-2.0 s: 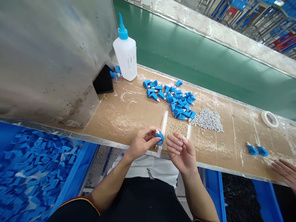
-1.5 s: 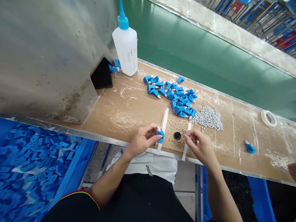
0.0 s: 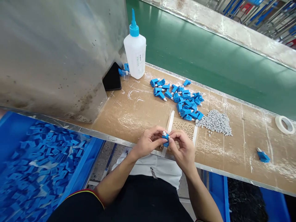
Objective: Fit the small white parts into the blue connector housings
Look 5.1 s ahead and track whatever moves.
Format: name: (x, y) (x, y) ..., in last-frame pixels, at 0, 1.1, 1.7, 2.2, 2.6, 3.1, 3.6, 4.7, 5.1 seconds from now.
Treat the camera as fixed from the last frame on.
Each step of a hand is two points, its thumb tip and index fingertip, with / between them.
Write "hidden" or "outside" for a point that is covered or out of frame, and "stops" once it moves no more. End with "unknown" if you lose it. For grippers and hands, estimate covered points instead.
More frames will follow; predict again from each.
blue connector housing: (165, 139) (181, 136) (226, 148) (266, 159) stops
blue connector housing: hidden hidden hidden (187, 122) (169, 139) (166, 138) (164, 138) (163, 140) (162, 139)
left hand: (169, 141)/(167, 136) (200, 144)/(200, 137) (186, 113)/(190, 111) (178, 121)/(180, 117) (165, 137)/(163, 132) (164, 138)/(163, 133) stops
right hand: (169, 138)/(169, 141) (196, 145)/(194, 145) (246, 146)/(244, 144) (209, 135)/(211, 139) (199, 141)/(197, 144) (199, 140)/(198, 143) (198, 141)/(196, 144) (183, 137)/(183, 141) (190, 137)/(190, 141)

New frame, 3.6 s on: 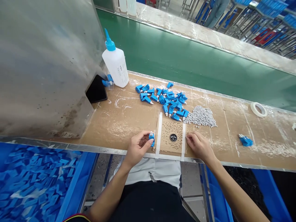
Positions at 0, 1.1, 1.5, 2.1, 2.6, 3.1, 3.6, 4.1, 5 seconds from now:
blue connector housing: (152, 139) (150, 141) (149, 140) (147, 141) (149, 143) (170, 143) (226, 139) (254, 144) hidden
left hand: (153, 140)/(153, 136) (153, 140)/(154, 137) (152, 140)/(152, 137) (152, 142)/(151, 137) (153, 142)/(154, 140) (168, 143)/(166, 132) (187, 125)/(187, 125) (176, 114)/(177, 117) (159, 141)/(153, 135)
right hand: (187, 136)/(186, 140) (173, 135)/(174, 140) (178, 134)/(178, 138) (155, 138)/(154, 142) (155, 141)/(153, 145) (167, 144)/(167, 142) (218, 140)/(217, 138) (208, 132)/(205, 132) (199, 129)/(200, 133)

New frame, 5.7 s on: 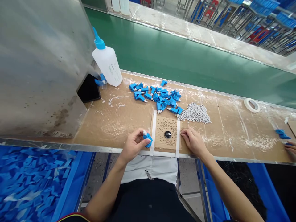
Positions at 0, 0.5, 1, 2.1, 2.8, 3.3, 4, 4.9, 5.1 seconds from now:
blue connector housing: (148, 140) (149, 140) (149, 140) (151, 135) (153, 138) (153, 139) (152, 141) (160, 136) (167, 135)
left hand: (152, 139)/(148, 136) (152, 139)/(149, 137) (149, 138)/(148, 136) (145, 135)/(148, 132) (148, 139)/(149, 134) (148, 139)/(149, 134) (149, 141)/(150, 137) (170, 139)/(171, 134) (181, 137)/(181, 130)
right hand: (182, 133)/(182, 136) (182, 133)/(183, 136) (181, 133)/(183, 136) (167, 133)/(170, 138) (160, 131)/(164, 138) (152, 135)/(151, 138) (149, 138)/(149, 142) (168, 141)/(167, 143) (178, 138)/(178, 140)

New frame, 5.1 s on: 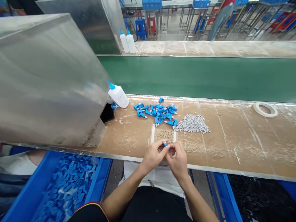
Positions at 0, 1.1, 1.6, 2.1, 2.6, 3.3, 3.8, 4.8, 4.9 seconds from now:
blue connector housing: (166, 146) (252, 143) stops
blue connector housing: hidden (141, 138) (143, 140) (143, 140) (143, 141) (144, 142) (149, 147) (150, 149) (151, 150)
left hand: (169, 147)/(171, 141) (145, 135)/(139, 137) (142, 140)/(141, 138) (138, 138)/(141, 138) (138, 139)/(141, 139) (140, 142)/(140, 139) (144, 147)/(148, 143) (148, 150)/(150, 148) (149, 151)/(151, 147)
right hand: (167, 147)/(167, 149) (185, 133)/(185, 136) (175, 145)/(177, 148) (174, 144)/(177, 147) (166, 144)/(168, 147) (162, 142)/(165, 145) (148, 144)/(148, 147) (147, 147)/(149, 151) (149, 150)/(150, 150)

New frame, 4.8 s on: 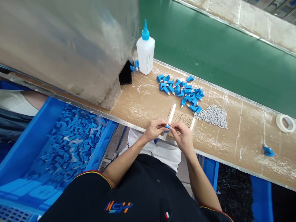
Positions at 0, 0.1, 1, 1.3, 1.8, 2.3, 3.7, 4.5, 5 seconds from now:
blue connector housing: (167, 128) (170, 131) (222, 137) (245, 143) (281, 153) stops
blue connector housing: hidden hidden hidden (193, 106) (175, 117) (167, 118) (165, 118) (170, 125) (170, 126)
left hand: (171, 130)/(170, 127) (172, 131)/(171, 127) (210, 130)/(210, 123) (197, 110)/(197, 110) (180, 116)/(171, 118) (170, 117)/(163, 119) (167, 117)/(162, 120) (172, 127)/(171, 122) (174, 127)/(172, 124)
right hand: (170, 127)/(170, 130) (171, 130)/(171, 130) (214, 136)/(219, 135) (258, 143)/(261, 144) (226, 129)/(226, 130) (227, 131)/(229, 135) (182, 125)/(183, 128) (175, 123)/(174, 126) (174, 124)/(172, 126)

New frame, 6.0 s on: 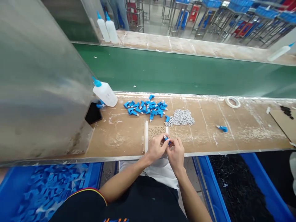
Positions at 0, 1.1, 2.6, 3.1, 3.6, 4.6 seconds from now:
blue connector housing: (166, 139) (221, 131) (221, 131) (221, 131) (221, 131) hidden
blue connector housing: (167, 119) (145, 135) (141, 137) stops
left hand: (169, 140)/(172, 138) (144, 133)/(144, 134) (141, 136)/(142, 135) stops
right hand: (167, 141)/(165, 143) (174, 128)/(172, 129) (160, 139)/(162, 141) (158, 137)/(160, 140) (162, 132)/(165, 135) (145, 137)/(146, 139)

